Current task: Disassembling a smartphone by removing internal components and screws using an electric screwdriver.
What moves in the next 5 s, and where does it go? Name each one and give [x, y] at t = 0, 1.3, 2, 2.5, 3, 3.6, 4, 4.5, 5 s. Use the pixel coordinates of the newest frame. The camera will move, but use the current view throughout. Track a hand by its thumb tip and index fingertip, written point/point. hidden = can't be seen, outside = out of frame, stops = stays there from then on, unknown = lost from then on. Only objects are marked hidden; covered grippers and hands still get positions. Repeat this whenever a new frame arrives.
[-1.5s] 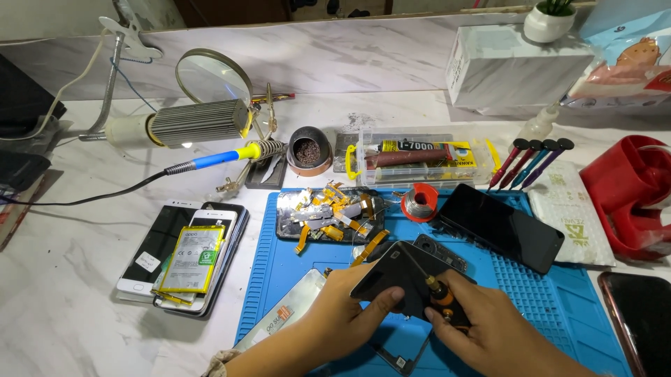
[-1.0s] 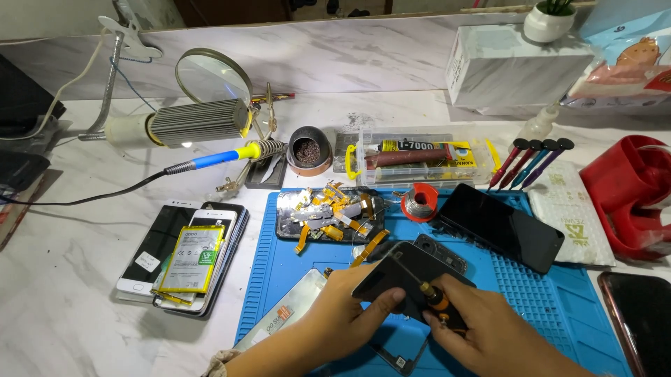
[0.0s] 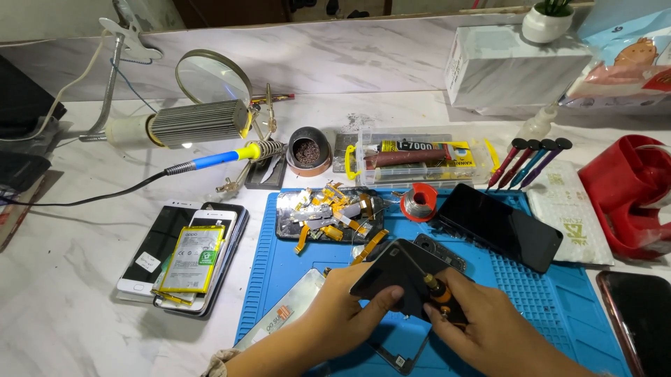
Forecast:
orange and black electric rotary tool: [446, 302] [445, 302] [442, 309] [472, 293] [534, 235] [505, 228] [507, 226] [457, 258] [466, 249]
gray phone back cover: [399, 279] [400, 278] [404, 280] [390, 261] [381, 253] [308, 286] [301, 274] [312, 243] [320, 238]
left hand: [398, 288]/[402, 295] [398, 289]/[403, 295] [400, 288]/[400, 296] [376, 262]/[377, 265] [356, 242]/[363, 231] [320, 258]/[312, 248] [311, 249]/[290, 246] [307, 223]/[285, 217] [309, 218]/[297, 205]
right hand: [426, 312]/[422, 290] [428, 313]/[421, 284] [426, 318]/[424, 303] [441, 300]/[450, 295] [526, 246]/[560, 189] [504, 244]/[495, 200] [524, 219]/[497, 209] [443, 331]/[441, 228] [457, 325]/[429, 242]

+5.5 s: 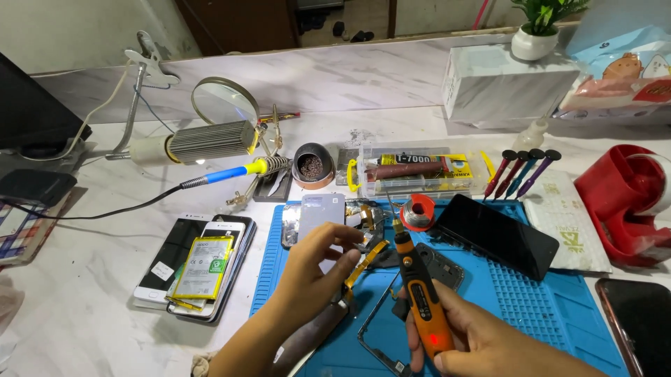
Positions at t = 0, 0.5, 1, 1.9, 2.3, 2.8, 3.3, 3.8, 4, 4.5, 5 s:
orange and black electric rotary tool: [418, 288] [405, 304] [404, 312] [400, 312] [396, 308] [421, 308] [488, 244] [501, 255] [516, 259] [514, 255] [494, 247]
black phone midframe: [411, 307] [411, 307] [411, 307] [411, 307] [411, 307] [411, 307] [411, 307] [409, 314] [406, 302] [418, 297] [424, 311]
left hand: [358, 252]/[362, 241] [381, 280]/[393, 273] [379, 280]/[388, 276] [348, 248]/[357, 251] [313, 234]/[321, 234] [253, 233]/[250, 237] [358, 292]/[354, 292] [376, 306]/[384, 283] [364, 294]/[371, 280] [368, 309]/[368, 293] [411, 293]/[436, 244]
right hand: [432, 359]/[396, 294] [416, 360]/[390, 294] [408, 373]/[387, 281] [408, 366]/[388, 314] [404, 352]/[392, 327] [417, 350]/[407, 311] [459, 300]/[465, 238] [457, 306]/[468, 254] [463, 298]/[478, 258] [456, 305]/[479, 265] [445, 292]/[463, 260]

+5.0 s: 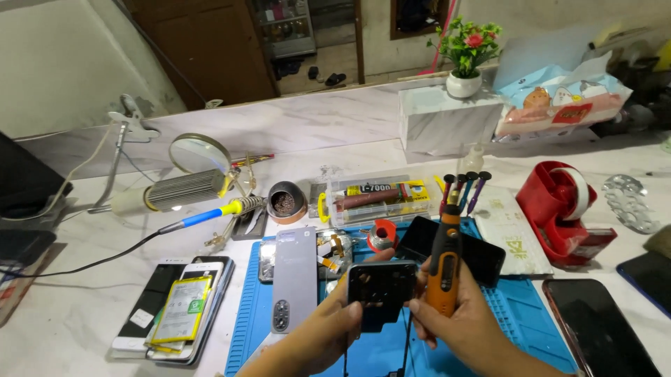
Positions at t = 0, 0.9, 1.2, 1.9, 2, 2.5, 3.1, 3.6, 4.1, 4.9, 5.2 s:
orange and black electric rotary tool: [446, 258] [418, 280] [393, 309] [394, 322] [396, 323] [415, 340] [403, 341] [399, 335] stops
black phone midframe: [380, 318] [303, 289] [280, 275] [281, 273] [281, 272] [246, 267] stops
left hand: [361, 301]/[390, 259] [254, 242]/[320, 229] [221, 246]/[289, 222] [225, 246]/[302, 229] [224, 246]/[300, 225] [191, 255]/[261, 214] [193, 256]/[263, 214] [194, 257]/[264, 216] [191, 260]/[258, 214] [192, 259]/[263, 216] [195, 259]/[264, 216]
right hand: [409, 304]/[421, 272] [396, 340]/[401, 275] [396, 336]/[391, 292] [397, 342]/[384, 317] [403, 338]/[388, 319] [403, 362]/[397, 340] [386, 352]/[389, 340] [382, 345]/[384, 335] stops

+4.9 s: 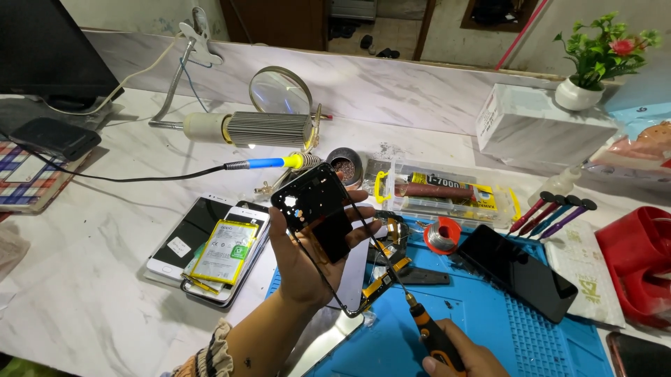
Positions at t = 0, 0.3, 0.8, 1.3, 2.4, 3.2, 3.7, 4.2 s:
left hand: [269, 211]/[347, 184] [271, 211]/[348, 184] [275, 211]/[350, 185] [276, 211]/[351, 186] [280, 211]/[355, 186] [280, 211]/[354, 187] [283, 213]/[356, 189] [285, 214]/[361, 193]

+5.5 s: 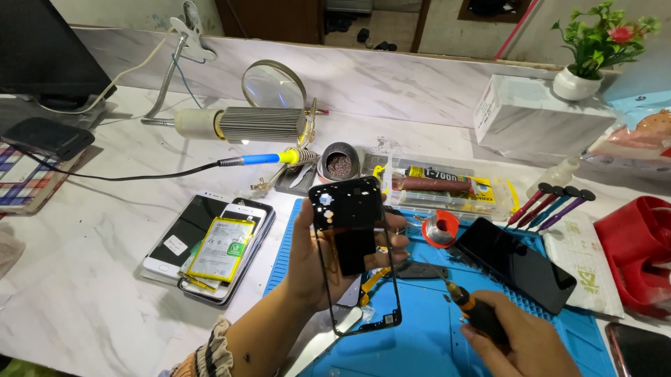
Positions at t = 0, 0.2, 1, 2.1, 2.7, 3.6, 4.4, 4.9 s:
orange and black electric rotary tool: [484, 319] [505, 324] [490, 322] [485, 327] [485, 327] [484, 329] [481, 331] [486, 326]
black phone midframe: [356, 254] [366, 268] [372, 274] stops
left hand: [308, 201]/[390, 204] [333, 205]/[409, 227] [357, 222]/[418, 242] [358, 222]/[412, 240] stops
right hand: [463, 327]/[466, 301] [477, 335]/[486, 308] [466, 332]/[483, 321] [460, 339]/[477, 326] [462, 337]/[480, 330] [460, 340]/[479, 332] [458, 342]/[476, 334] [463, 337]/[481, 332]

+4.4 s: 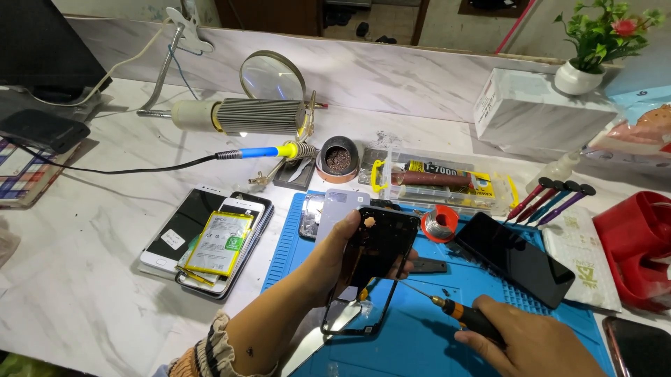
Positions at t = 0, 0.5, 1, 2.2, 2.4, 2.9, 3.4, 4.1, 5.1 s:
orange and black electric rotary tool: [480, 325] [485, 320] [480, 329] [479, 329] [476, 332] [477, 332] [474, 335] [472, 339] [519, 313]
left hand: [357, 211]/[411, 236] [360, 213]/[411, 234] [355, 207]/[408, 228] [355, 202]/[408, 230] [355, 202]/[407, 231] [356, 202]/[409, 230] [355, 202]/[408, 229] [355, 202]/[408, 229] [346, 200]/[408, 224]
right hand: [457, 336]/[475, 328] [462, 331]/[480, 326] [455, 341]/[475, 338] [456, 342]/[469, 330] [453, 347]/[469, 335] [453, 345]/[469, 334] [451, 350]/[464, 341] [449, 355]/[461, 346] [495, 318]/[505, 289]

